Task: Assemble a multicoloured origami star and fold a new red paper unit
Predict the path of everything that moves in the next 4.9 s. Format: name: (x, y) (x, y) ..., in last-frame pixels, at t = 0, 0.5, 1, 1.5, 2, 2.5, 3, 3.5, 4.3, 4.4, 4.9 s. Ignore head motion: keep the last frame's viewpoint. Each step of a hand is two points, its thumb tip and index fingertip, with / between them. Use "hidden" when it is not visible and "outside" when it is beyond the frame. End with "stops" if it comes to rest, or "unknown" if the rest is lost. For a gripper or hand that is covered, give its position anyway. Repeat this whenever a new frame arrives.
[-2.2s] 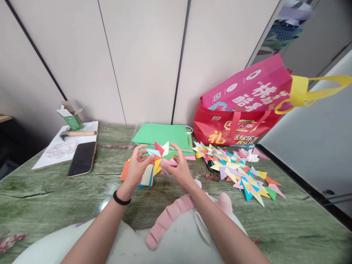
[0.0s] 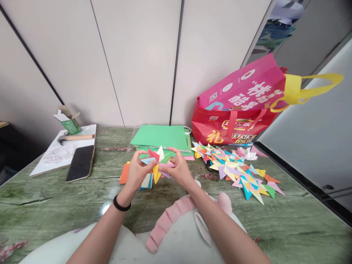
left hand: (158, 161)/(150, 152) (161, 164)/(158, 161) (161, 166)/(159, 165) (159, 162)/(158, 162) (159, 162)/(157, 163) (158, 160)/(159, 163) (160, 165)/(150, 171) (161, 166)/(158, 168) (156, 159)/(162, 165) (154, 159)/(158, 164) (152, 159)/(156, 163)
right hand: (160, 168)/(167, 152) (161, 169)/(164, 160) (160, 170)/(162, 161) (162, 164)/(164, 162) (162, 163)/(164, 165) (161, 165)/(163, 165) (158, 171)/(160, 166) (159, 171)/(161, 169) (163, 166)/(161, 166) (162, 168)/(160, 167) (165, 165)/(159, 156)

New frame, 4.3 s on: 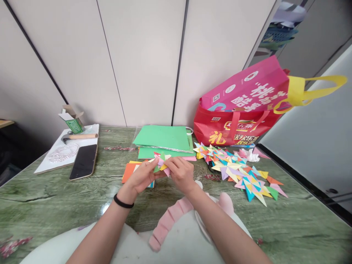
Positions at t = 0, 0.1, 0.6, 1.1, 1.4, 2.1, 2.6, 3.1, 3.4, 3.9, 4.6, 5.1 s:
multicoloured origami star: (161, 164) (161, 163) (161, 162) (156, 159) (151, 157) (153, 159) (156, 158) (158, 158) (158, 158) (159, 159) stops
left hand: (159, 157)/(165, 164) (157, 157)/(161, 163) (155, 157)/(160, 162) (154, 156)/(156, 159) (155, 159)/(153, 160) (158, 160)/(155, 164) (159, 161)/(155, 167) (160, 161)/(156, 167) (160, 161)/(157, 167) (161, 162)/(157, 169) (163, 162)/(159, 170) (162, 163)/(161, 168)
right hand: (166, 165)/(164, 165) (165, 166)/(163, 166) (168, 164)/(162, 154) (165, 166)/(160, 150) (163, 169)/(155, 154) (165, 161)/(167, 156) (165, 162)/(168, 157) (166, 161)/(168, 162) (165, 163)/(166, 166) (170, 159)/(170, 159) (166, 160)/(166, 159) (166, 160)/(166, 161)

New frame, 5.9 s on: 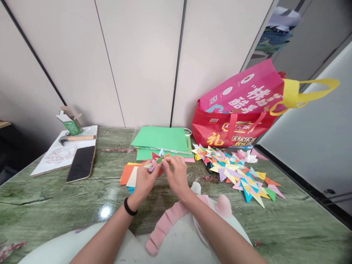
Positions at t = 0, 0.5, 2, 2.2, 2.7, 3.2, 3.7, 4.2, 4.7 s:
multicoloured origami star: (159, 162) (159, 163) (160, 163) (162, 164) (164, 168) (163, 168) (158, 162) stops
left hand: (161, 164)/(158, 171) (162, 165)/(159, 172) (162, 163)/(159, 165) (162, 166)/(160, 167) (166, 173)/(166, 173) (166, 173)/(165, 167) (161, 166)/(161, 165) stops
right hand: (164, 162)/(162, 164) (164, 160)/(169, 163) (162, 164)/(164, 159) (164, 165)/(167, 156) (165, 169)/(168, 157) (164, 168)/(168, 156) (165, 163)/(167, 158) (165, 163)/(165, 165) (162, 166)/(161, 166)

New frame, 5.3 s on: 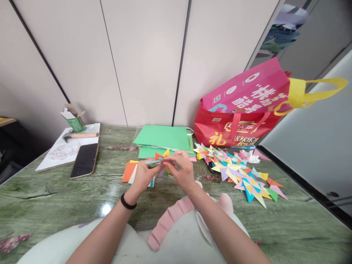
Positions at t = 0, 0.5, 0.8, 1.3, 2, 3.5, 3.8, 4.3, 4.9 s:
right hand: (165, 162)/(164, 162) (164, 163)/(162, 164) (164, 163)/(161, 162) (163, 162)/(162, 163) (164, 162)/(163, 163) (165, 163)/(172, 159) (167, 161)/(171, 154) (163, 166)/(165, 157) (165, 166)/(169, 156)

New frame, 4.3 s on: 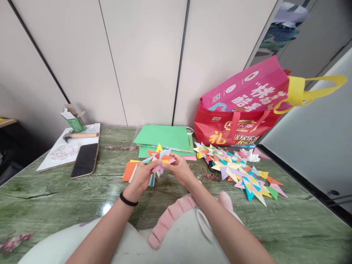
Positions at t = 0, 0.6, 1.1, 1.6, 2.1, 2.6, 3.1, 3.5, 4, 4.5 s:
right hand: (163, 165)/(165, 156) (165, 165)/(169, 155) (168, 160)/(169, 154) (166, 163)/(164, 162) (165, 163)/(163, 162) (163, 163)/(163, 164) (166, 160)/(165, 161) (164, 162)/(160, 161) stops

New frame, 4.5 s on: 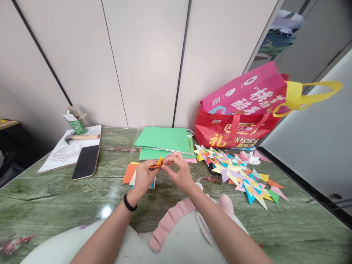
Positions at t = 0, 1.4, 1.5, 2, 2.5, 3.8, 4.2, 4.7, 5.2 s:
multicoloured origami star: (161, 164) (161, 163) (161, 163) (161, 163) (161, 163) (167, 172) (165, 170) (160, 161) (163, 164)
left hand: (162, 167)/(163, 167) (161, 167)/(161, 173) (161, 167)/(161, 173) (161, 167)/(163, 171) (162, 167)/(164, 169) (170, 174)/(166, 179) (169, 172)/(167, 174) (162, 163)/(161, 163) (162, 166)/(160, 167)
right hand: (163, 166)/(163, 164) (162, 164)/(162, 165) (162, 165)/(162, 165) (163, 164)/(163, 164) (163, 163)/(163, 165) (165, 167)/(166, 163) (167, 164)/(165, 156) (164, 166)/(164, 159) (167, 164)/(169, 156)

